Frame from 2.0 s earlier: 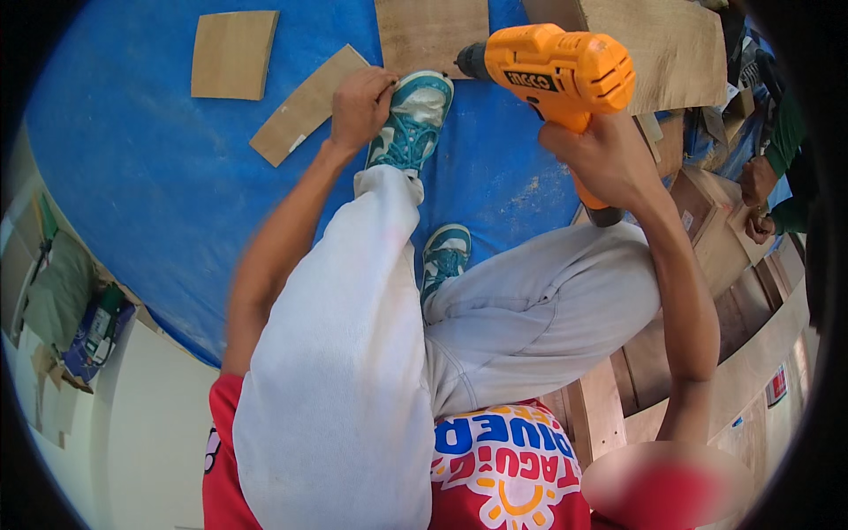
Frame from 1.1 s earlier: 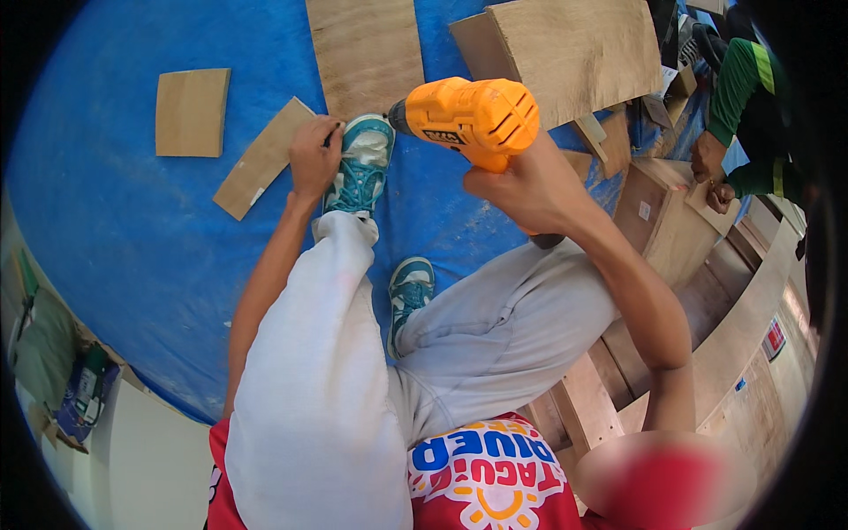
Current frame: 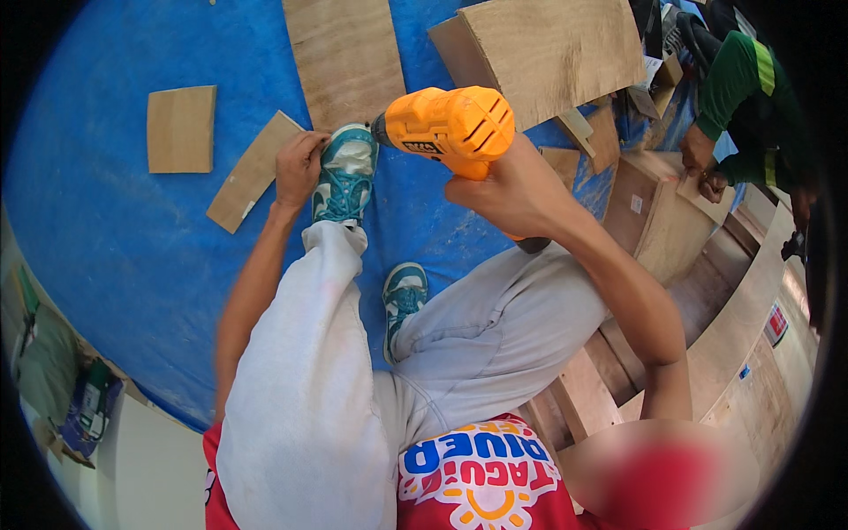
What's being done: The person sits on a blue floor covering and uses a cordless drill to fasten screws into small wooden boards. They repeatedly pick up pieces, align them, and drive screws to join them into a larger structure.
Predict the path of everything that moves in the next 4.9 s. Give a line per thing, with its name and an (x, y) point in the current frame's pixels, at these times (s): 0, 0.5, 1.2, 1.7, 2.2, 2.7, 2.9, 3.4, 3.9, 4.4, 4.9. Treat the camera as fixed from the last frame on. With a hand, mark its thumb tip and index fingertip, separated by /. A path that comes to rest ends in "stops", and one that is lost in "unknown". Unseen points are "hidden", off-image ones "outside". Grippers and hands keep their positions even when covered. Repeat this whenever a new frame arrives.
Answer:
orange cordless drill: (450, 130) (477, 123) (470, 119) (496, 118) (603, 107) (657, 95) (670, 91) (669, 59) stops
curved plywood box assembly: (546, 53) (546, 53) (546, 53) (546, 53) (546, 53) (530, 68) stops
left hand: (320, 143)/(327, 135) (325, 140)/(325, 137) (323, 140)/(328, 133) (325, 139)/(325, 135) (357, 95)/(333, 57) (465, 5)/outside (479, 9)/outside (488, 8)/outside (459, 13)/outside (482, 10)/(490, 7) (482, 12)/(488, 7)
right hand: (451, 184)/(446, 160) (468, 181)/(461, 152) (465, 176)/(463, 157) (482, 176)/(476, 142) (576, 149)/(571, 129) (623, 124)/(613, 104) (633, 117)/(624, 102) (633, 99)/(629, 80) (640, 85)/(641, 83) stops

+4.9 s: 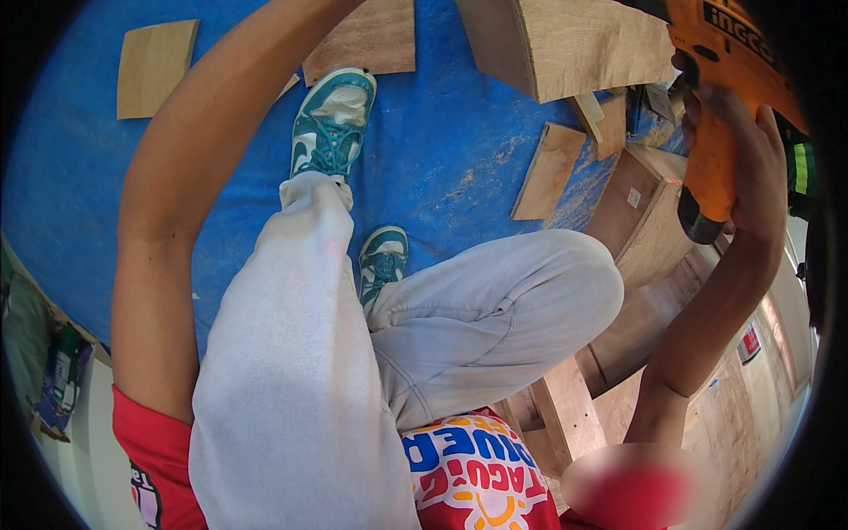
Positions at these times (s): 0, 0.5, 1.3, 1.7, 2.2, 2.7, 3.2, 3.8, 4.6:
right hand: (700, 89)/(691, 91) (705, 89)/(693, 93) (702, 90)/(693, 98) (701, 89)/(695, 90) (703, 81)/(689, 79) (694, 76)/(691, 72) (690, 82)/(691, 77) (698, 90)/(682, 68) (696, 89)/(693, 92)

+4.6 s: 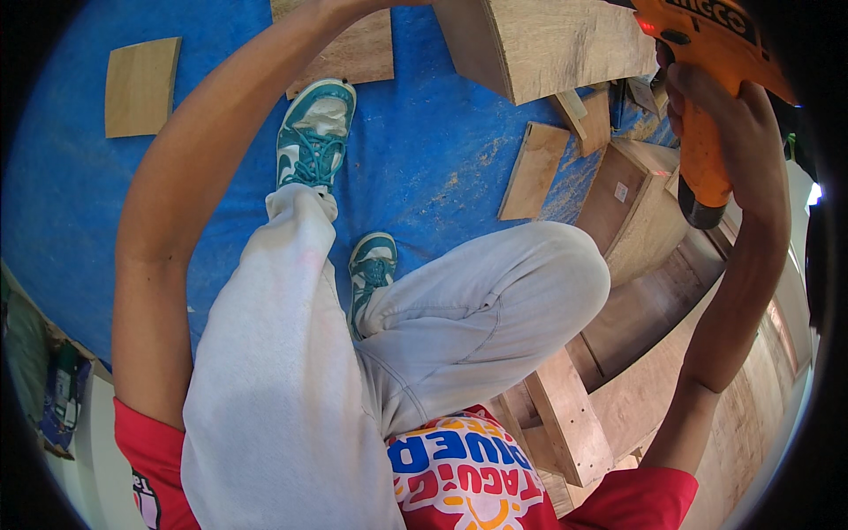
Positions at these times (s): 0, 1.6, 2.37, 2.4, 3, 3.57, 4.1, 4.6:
orange cordless drill: (709, 60) (706, 50) (704, 52) (704, 51) (693, 41) (684, 34) (661, 32) (671, 36)
right hand: (673, 82)/(671, 85) (669, 74)/(663, 68) (671, 75)/(666, 71) (670, 76)/(666, 72) (657, 69)/(654, 61) (660, 82)/(652, 65) (633, 70)/(634, 63) (643, 82)/(644, 71)

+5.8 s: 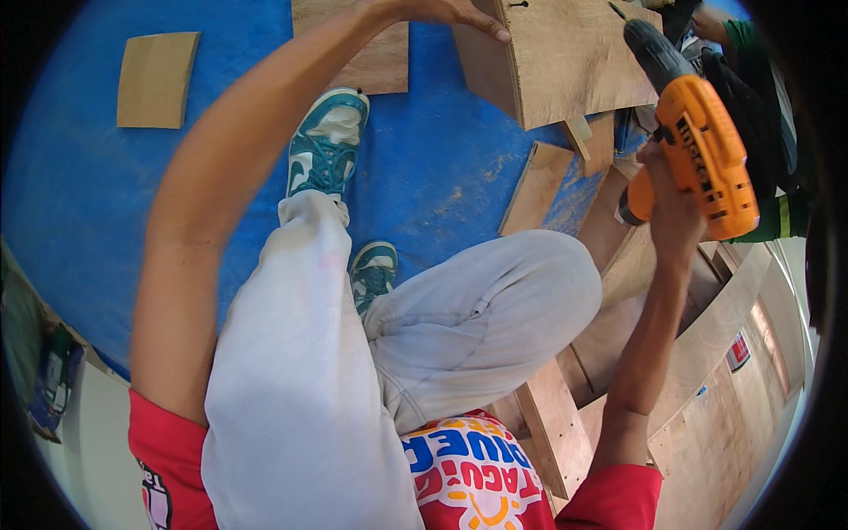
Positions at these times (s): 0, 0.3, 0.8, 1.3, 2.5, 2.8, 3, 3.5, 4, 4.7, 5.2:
orange cordless drill: (689, 143) (620, 148) (545, 127) (583, 147) (609, 139) stops
curved plywood box assembly: (556, 56) (561, 62) (570, 62) (565, 65) (568, 70) (567, 66) stops
left hand: (507, 40)/(514, 13) (505, 35)/(509, 7) (515, 43)/(528, 17) (481, 43)/outside (506, 83)/outside (516, 77)/outside (523, 72)/outside (528, 71)/outside (527, 71)/outside (531, 71)/outside (547, 75)/outside
right hand: (649, 148)/(654, 143) (591, 146)/(598, 128) (529, 123)/(563, 106) (547, 127)/(565, 121) (573, 101)/(589, 108) (573, 102)/(587, 108) (579, 104)/(588, 108) (582, 103)/(589, 107) (580, 106)/(591, 106) (579, 104)/(593, 105) (577, 105)/(586, 106)

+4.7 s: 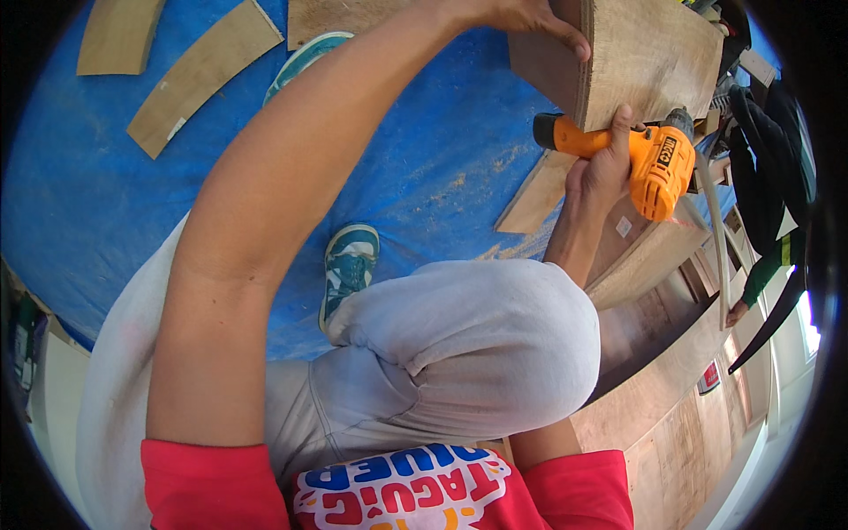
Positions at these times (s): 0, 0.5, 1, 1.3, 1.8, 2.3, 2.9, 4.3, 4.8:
orange cordless drill: (652, 162) (649, 162) (652, 181) (732, 230) (780, 166) (781, 151) (789, 136) (785, 141) (782, 140)
left hand: (584, 57)/outside (605, 66)/outside (614, 55)/outside (620, 71)/outside unknown
right hand: (626, 109)/(636, 114) (625, 109)/(631, 112) (637, 138)/(634, 138) (703, 211)/(700, 177) (748, 172)/(731, 140) (750, 158)/(732, 131) (749, 139)/(736, 130) (743, 137)/(734, 131) (737, 137)/(729, 131)

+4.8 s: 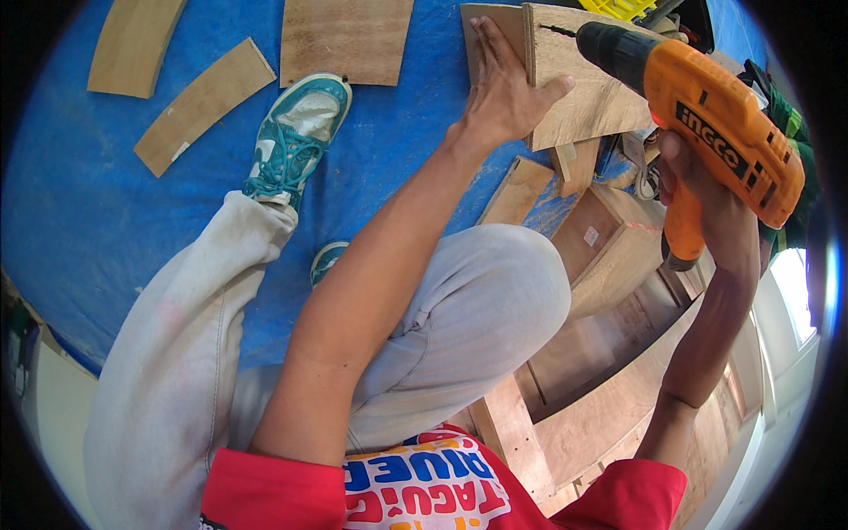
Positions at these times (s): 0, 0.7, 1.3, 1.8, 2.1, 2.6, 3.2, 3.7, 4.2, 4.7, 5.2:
orange cordless drill: (709, 132) (695, 121) (685, 115) (683, 110) (684, 105) (678, 103) (701, 191) (574, 257) (526, 229) (470, 182) (448, 125)
right hand: (657, 140)/(657, 135) (647, 138)/(650, 129) (635, 133)/(642, 124) (637, 127)/(643, 121) (642, 126)/(646, 120) (634, 130)/(643, 112) (664, 197)/(666, 173) (552, 240)/(552, 225) (494, 222)/(501, 214) (428, 200)/(434, 176) (409, 149)/(412, 140)

